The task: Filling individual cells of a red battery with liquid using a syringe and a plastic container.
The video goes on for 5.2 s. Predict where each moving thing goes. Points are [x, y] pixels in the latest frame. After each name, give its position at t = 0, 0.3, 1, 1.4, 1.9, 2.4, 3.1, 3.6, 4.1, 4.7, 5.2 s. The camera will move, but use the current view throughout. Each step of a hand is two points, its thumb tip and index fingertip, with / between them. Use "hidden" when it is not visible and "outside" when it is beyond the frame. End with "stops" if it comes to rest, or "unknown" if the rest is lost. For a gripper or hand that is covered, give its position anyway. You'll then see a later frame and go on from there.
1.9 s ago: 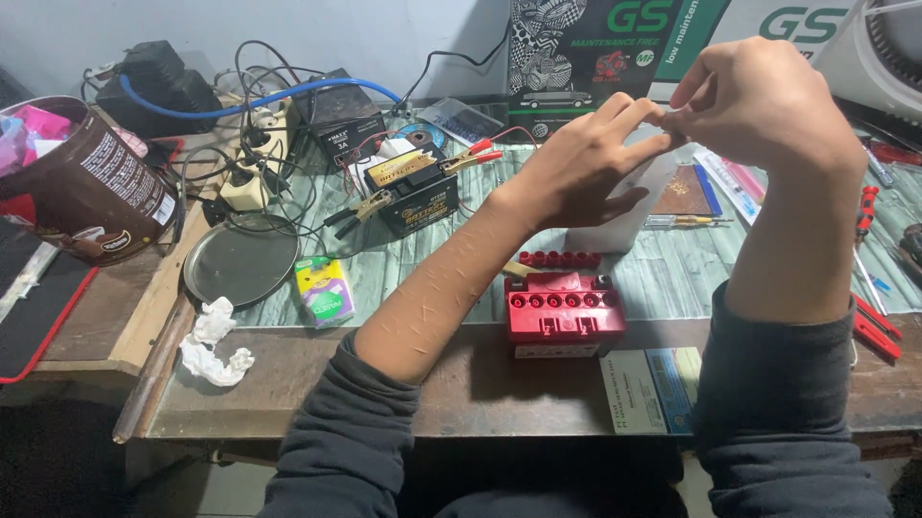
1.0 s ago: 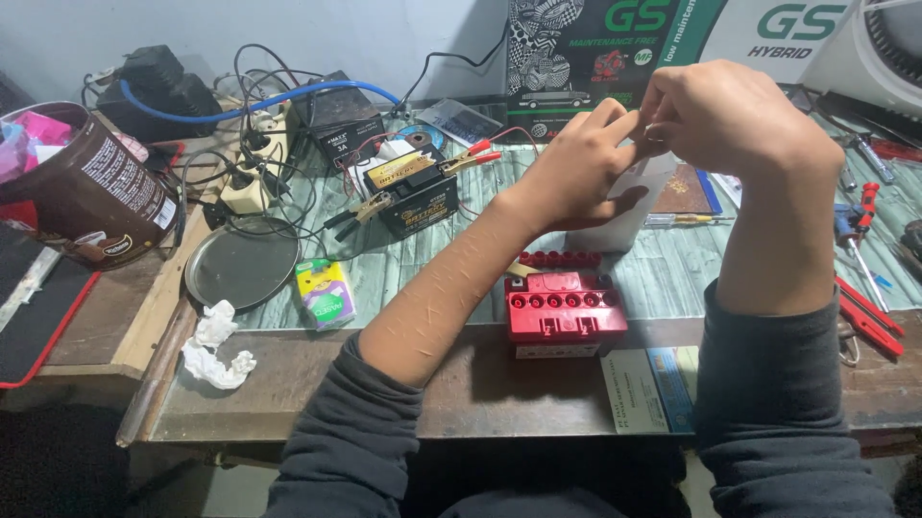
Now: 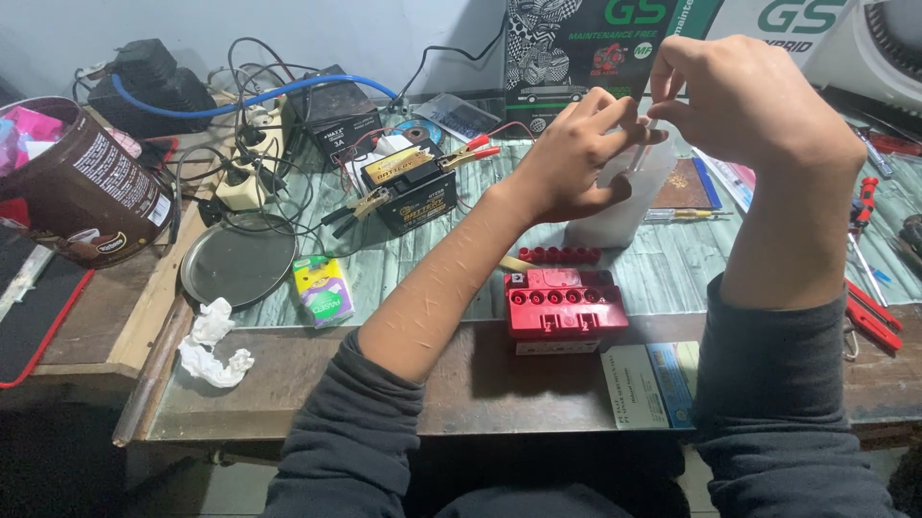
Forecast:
clear plastic syringe with blue tip: [645, 138] [643, 139] [644, 140] [644, 138] [644, 135] [644, 131] [643, 128] [643, 128] [643, 123] [645, 102] [645, 97]
left hand: [627, 178]/[659, 140] [624, 178]/[653, 140] [625, 178]/[654, 149] [627, 179]/[646, 149] [629, 184]/[654, 149] [631, 186]/[651, 149] [622, 174]/[640, 157] [616, 173]/[637, 158] [610, 171]/[632, 157] [618, 146]/[639, 128] [632, 133]/[659, 110]
right hand: [658, 112]/[673, 100] [656, 110]/[678, 102] [657, 110]/[671, 103] [653, 111]/[673, 96] [653, 110]/[675, 90] [653, 106]/[678, 73] [656, 104]/[673, 54] [657, 104]/[674, 51] [658, 101]/[674, 51] [659, 56]/[691, 63] [666, 18]/[734, 66]

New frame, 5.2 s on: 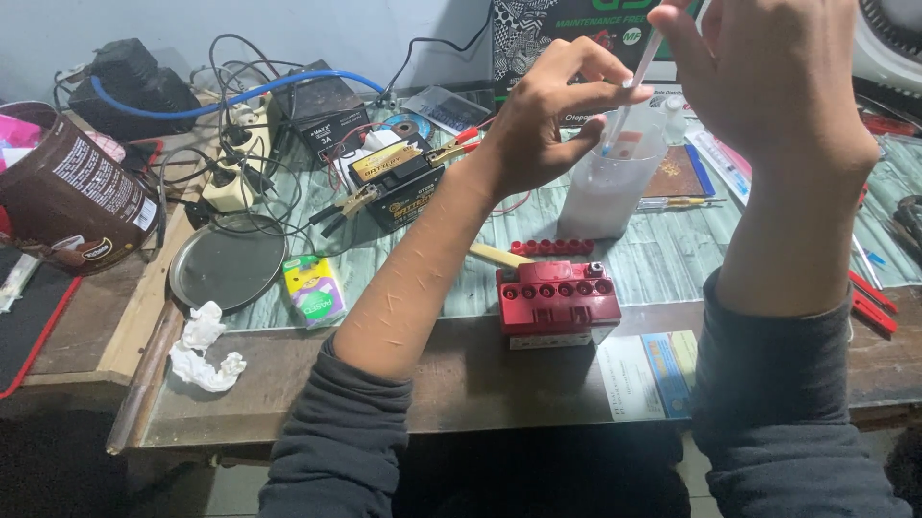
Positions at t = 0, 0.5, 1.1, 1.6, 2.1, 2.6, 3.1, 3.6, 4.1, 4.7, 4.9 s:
clear plastic syringe with blue tip: [634, 83] [661, 69] [646, 81] [694, 151] [683, 167] [684, 182] [675, 235] [669, 247] [638, 250] [626, 247] [609, 247]
left hand: [621, 121]/[648, 97] [635, 141]/[614, 25] [641, 127]/[643, 103] [663, 166]/[659, 149] [638, 169]/[621, 156] [658, 191]/[637, 163] [475, 52]/[441, 85] [481, 113]/[459, 130] [480, 119]/[458, 134] stops
right hand: [654, 1]/[724, 50] [653, 8]/[711, 30] outside/[711, 22] [873, 30]/[767, 97] [792, 83]/[654, 153] [787, 94]/[656, 196] [735, 165]/[663, 244] [712, 187]/[665, 267] [647, 194]/[643, 265] [608, 175]/[627, 256] [578, 174]/[621, 253]

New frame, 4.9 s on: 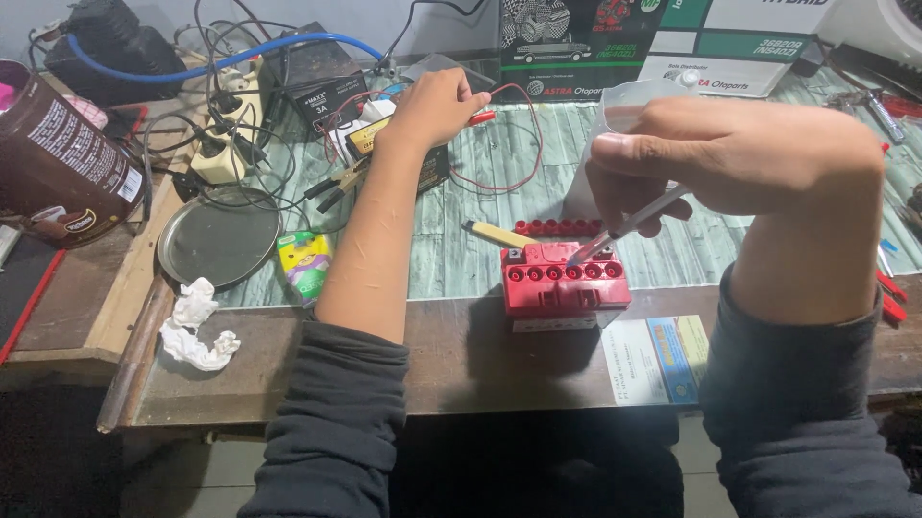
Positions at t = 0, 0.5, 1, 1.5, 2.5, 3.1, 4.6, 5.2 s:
clear plastic syringe with blue tip: [622, 229] [604, 232] [587, 243] [579, 252] [574, 251] [572, 250] [576, 238] [576, 233]
right hand: [594, 150]/[633, 236] [568, 183]/[631, 230] [562, 237]/[622, 229] [565, 252]/[628, 219] [539, 248]/[615, 201] [516, 237]/[603, 207] [519, 197]/[598, 225] [516, 201]/[590, 215]

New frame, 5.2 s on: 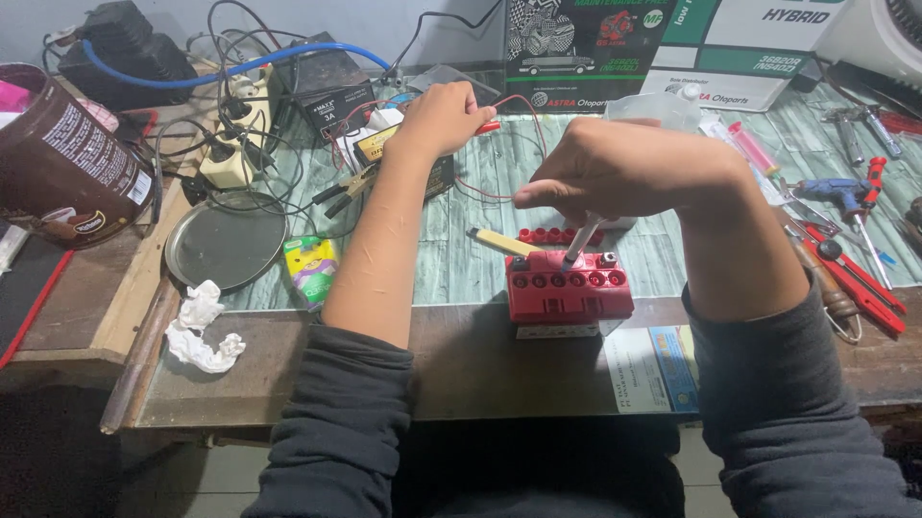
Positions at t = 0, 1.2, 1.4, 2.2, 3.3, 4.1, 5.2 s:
clear plastic syringe with blue tip: [581, 240] [724, 91] [719, 88] [651, 112] [640, 113] [647, 110] [648, 113]
left hand: [491, 107]/[468, 121] [496, 41]/[476, 48] [594, 47]/[564, 51] [668, 123]/[642, 115] [654, 131]/[645, 111] [660, 132]/[635, 120] [656, 132]/[633, 118]
right hand: [523, 208]/[595, 223] [748, 83]/[795, 76] [705, 97]/[742, 70] [661, 101]/[662, 110] [633, 105]/[665, 86] [650, 103]/[667, 78] [648, 103]/[670, 76]

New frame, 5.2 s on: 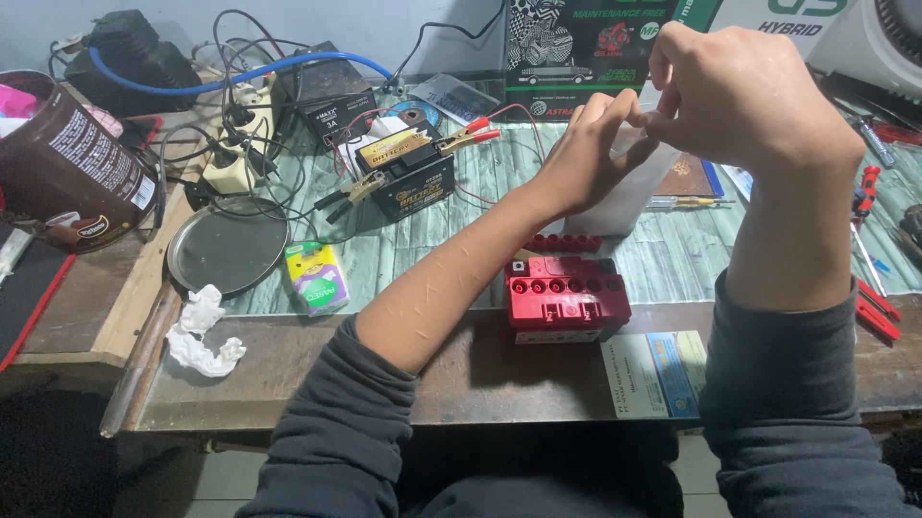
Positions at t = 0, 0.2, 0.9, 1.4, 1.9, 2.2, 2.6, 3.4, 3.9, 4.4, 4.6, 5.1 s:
right hand: [647, 114]/[668, 88] [641, 115]/[676, 86] [658, 113]/[682, 80] [671, 109]/[686, 78] [679, 103]/[685, 73] [675, 101]/[691, 75] [675, 97]/[692, 74] [671, 96]/[700, 70] [672, 95]/[702, 73] [677, 94]/[705, 70] [680, 94]/[708, 72] [681, 91]/[716, 78]

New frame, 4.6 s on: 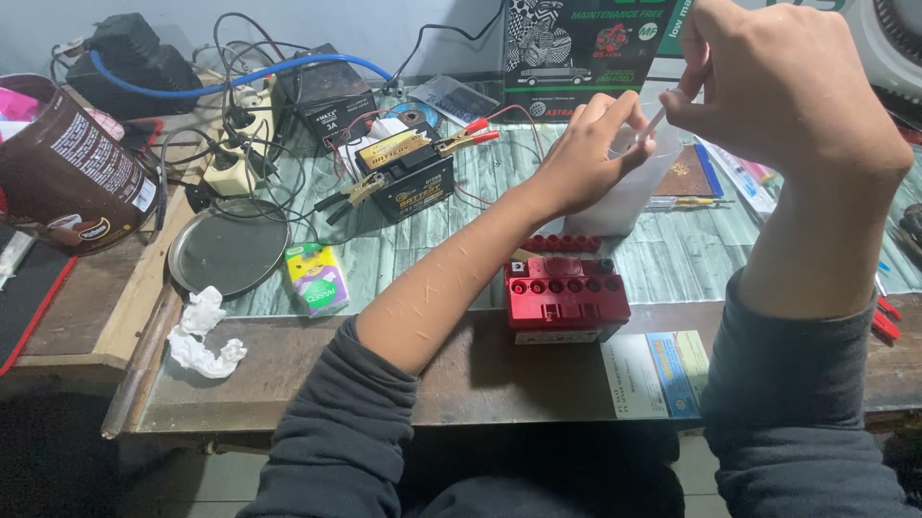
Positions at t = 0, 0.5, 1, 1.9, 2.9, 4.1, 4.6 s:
clear plastic syringe with blue tip: [654, 121] [656, 122] [656, 120] [636, 61] [672, 67] [779, 112] [723, 196]
left hand: [657, 139]/[639, 137] [656, 138]/[639, 137] [654, 139]/[640, 137] [648, 77]/[629, 72] [672, 93]/[670, 61] [730, 121]/[756, 98] unknown
right hand: [678, 94]/[707, 73] [679, 91]/[714, 79] [679, 88]/[712, 72] [704, 2]/[746, 5] outside/[715, 41] outside/[764, 38] [836, 89]/[720, 153]

